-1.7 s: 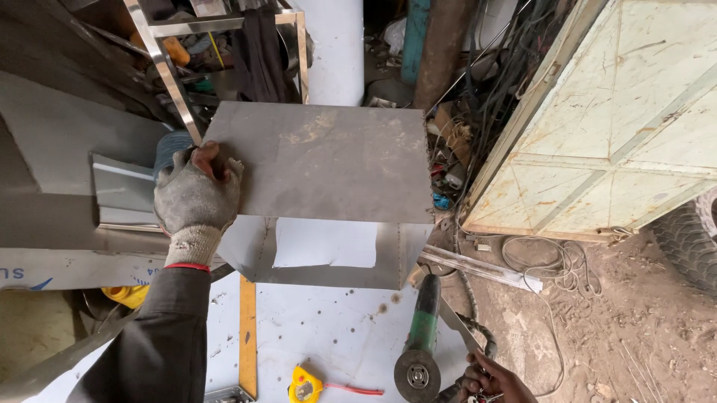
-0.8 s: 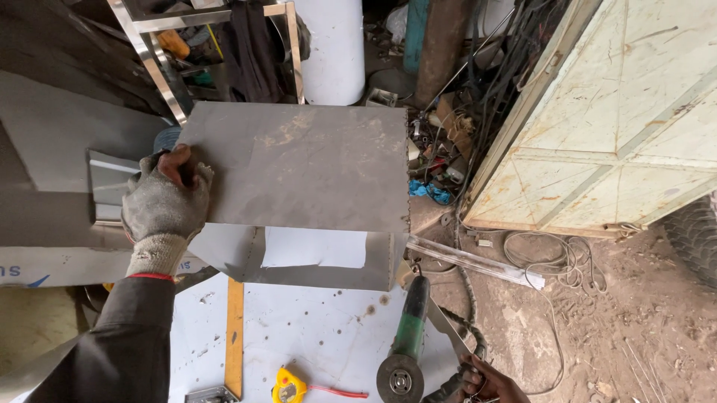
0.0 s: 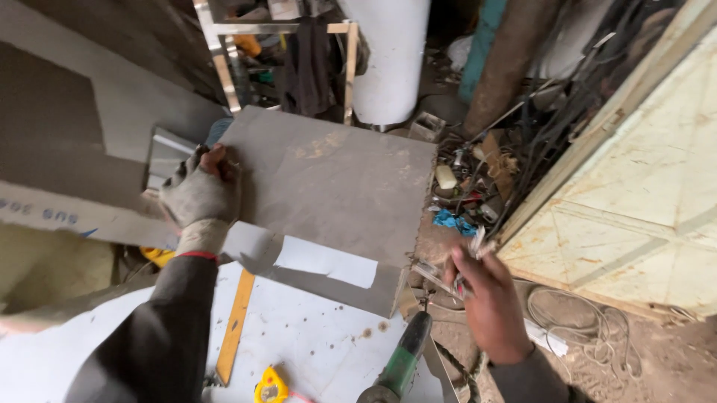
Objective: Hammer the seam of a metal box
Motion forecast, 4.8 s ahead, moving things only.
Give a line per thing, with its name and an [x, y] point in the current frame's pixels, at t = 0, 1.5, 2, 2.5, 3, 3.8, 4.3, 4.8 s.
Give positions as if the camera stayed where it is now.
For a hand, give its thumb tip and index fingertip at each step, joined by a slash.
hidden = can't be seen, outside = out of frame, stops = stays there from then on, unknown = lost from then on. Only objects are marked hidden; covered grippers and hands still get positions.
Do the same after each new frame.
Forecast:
stainless steel box: [330, 207] [316, 201] [306, 239] [329, 229] [328, 211] [335, 214] [327, 215] [324, 218]
bunch of keys: [468, 260] [317, 190] [331, 140] [430, 193] [424, 275] [431, 283] [428, 290] [425, 293]
left hand: [230, 169]/[227, 154] [241, 222]/[238, 231] [210, 215]/[216, 213] [225, 200]/[227, 206] [238, 175]/[243, 176] [239, 177]/[240, 172] [232, 184]/[233, 177] [232, 184]/[228, 192]
right hand: [462, 281]/[452, 247] [339, 202]/[327, 176] [351, 138]/[334, 136] [414, 178]/[419, 172] [402, 266]/[418, 260] [421, 282]/[426, 277] [419, 288]/[425, 280] [417, 292]/[421, 287]

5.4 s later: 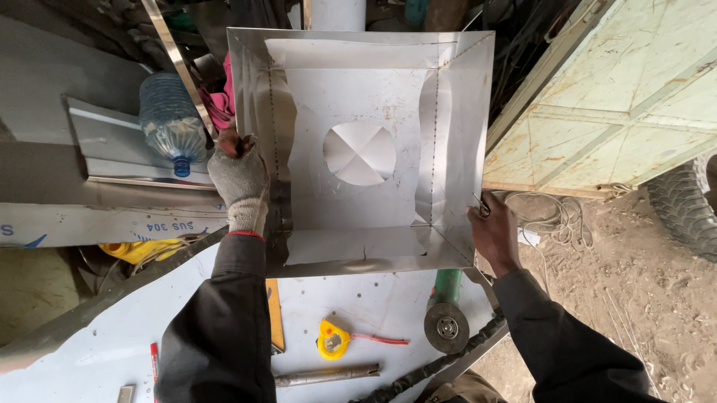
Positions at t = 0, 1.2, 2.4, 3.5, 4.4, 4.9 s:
stainless steel box: [361, 152] [369, 161] [383, 168] [364, 185] [369, 161] [369, 161]
bunch of keys: [482, 207] [480, 217] [498, 226] [486, 234] [481, 216] [482, 214]
left hand: [250, 135]/[250, 141] [245, 160]/[233, 140] [262, 224]/[238, 191] [255, 219]/[255, 213] [262, 226]/[249, 201] [253, 225]/[251, 205]
right hand: [471, 212]/[473, 204] [470, 226]/[473, 228] [488, 236]/[505, 244] [475, 235]/[466, 232] [471, 223]/[477, 234] [471, 220]/[480, 224]

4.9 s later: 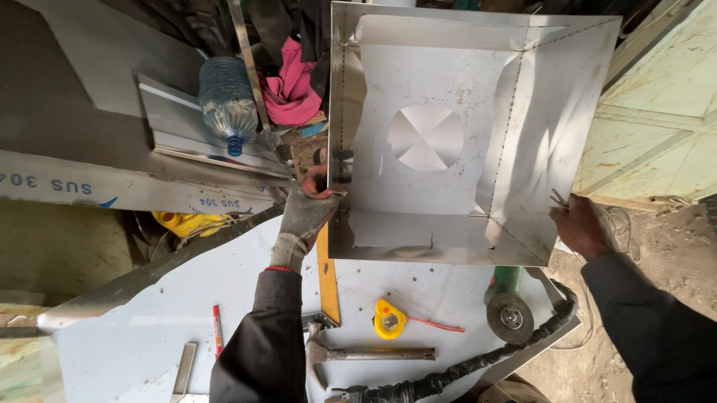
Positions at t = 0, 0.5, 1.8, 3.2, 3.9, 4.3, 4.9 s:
stainless steel box: [454, 137] [451, 138] [438, 155] [522, 75] [469, 93] [461, 95] [476, 103]
bunch of keys: [561, 201] [560, 205] [561, 240] hidden [537, 211] [536, 211] [545, 209]
left hand: [338, 191]/[337, 171] [338, 189]/[332, 173] [341, 216]/[336, 212] [593, 62]/[590, 14] [520, 101]/[511, 84] [505, 90]/[500, 81] [519, 106]/[511, 93]
right hand: [550, 207]/[557, 212] [553, 211]/[554, 215] [559, 241]/[574, 196] [543, 246]/[549, 205] [530, 212]/[546, 173] [528, 214]/[542, 174] [541, 217]/[547, 178]

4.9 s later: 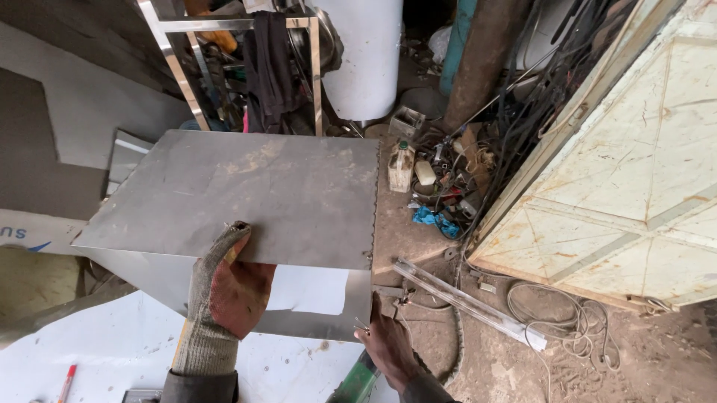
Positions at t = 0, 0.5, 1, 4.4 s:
stainless steel box: [252, 224] [254, 245] [250, 249] [294, 231]
bunch of keys: [362, 326] [365, 341] [399, 344] [479, 216]
left hand: [249, 241]/[241, 229] [278, 307]/[251, 277] [239, 308]/[250, 279] [361, 211]/[358, 184]
right hand: [356, 333]/[373, 291] [360, 350]/[366, 328] [386, 356]/[394, 334] [476, 192]/[459, 203]

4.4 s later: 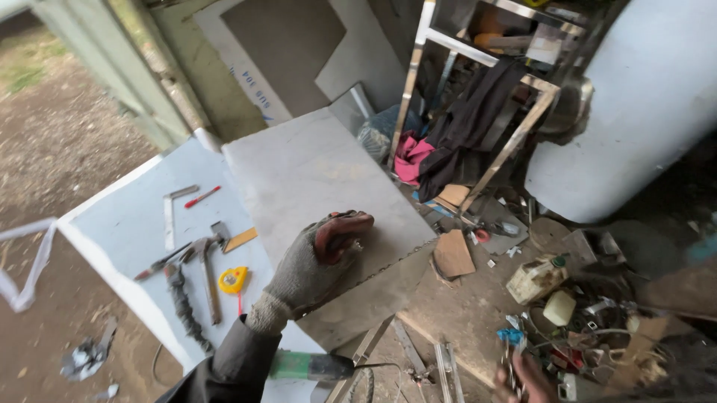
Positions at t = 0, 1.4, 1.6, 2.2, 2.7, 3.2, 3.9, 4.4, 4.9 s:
stainless steel box: [325, 218] [290, 200] [290, 200] [290, 200] [292, 201] [290, 200] [303, 208] [310, 209] [310, 210]
claw hammer: [207, 274] [209, 263] [211, 261] [305, 339] outside outside [399, 345] [460, 323] [457, 367]
bunch of keys: [513, 381] [267, 296] stops
left hand: [353, 243]/[367, 224] [205, 264]/[195, 265] [210, 259]/[208, 258] unknown
right hand: [522, 354]/[498, 345] [245, 346]/[248, 342] [237, 353]/[240, 344] [226, 355]/[281, 316] outside/[328, 399] [313, 393]/[340, 389] [388, 340]/[426, 338] [453, 299]/[477, 293] [466, 336]/[463, 322]

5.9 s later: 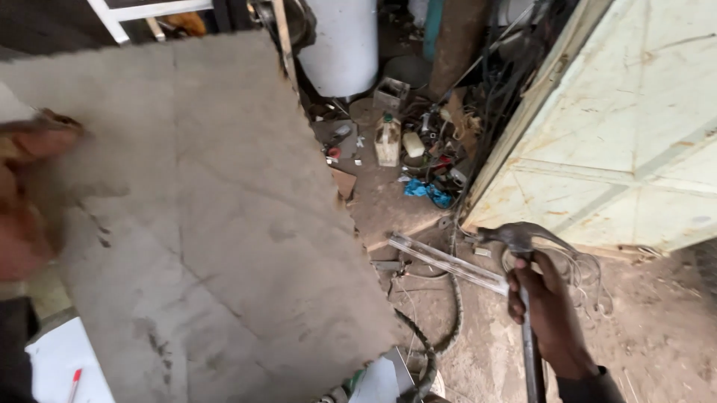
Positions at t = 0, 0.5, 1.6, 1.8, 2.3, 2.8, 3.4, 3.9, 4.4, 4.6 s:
stainless steel box: [202, 224] [252, 227] [271, 214] [267, 215] [268, 218] [272, 208] [275, 196] [272, 186] [268, 198] [267, 206]
claw hammer: [524, 280] [517, 290] [464, 212] [437, 228] [410, 158] [381, 146] [360, 64] [327, 68] [304, 52] [319, 74]
left hand: [103, 161]/[119, 167] [165, 156]/[172, 148] [199, 235]/[187, 273] [198, 236]/[193, 275] [199, 236]/[186, 273] [195, 230]/[190, 262] [197, 228]/[195, 262] [195, 224]/[195, 258] [193, 235]/[190, 267] [189, 237]/[186, 260]
right hand: [521, 269]/[518, 266] [506, 276]/[509, 287] [433, 273]/[411, 229] [438, 253]/[409, 221] [419, 184]/[395, 162] [380, 151]/[350, 135] [353, 73]/[332, 73] [308, 54]/[290, 45] [284, 40]/[272, 39] [307, 70]/[297, 72]

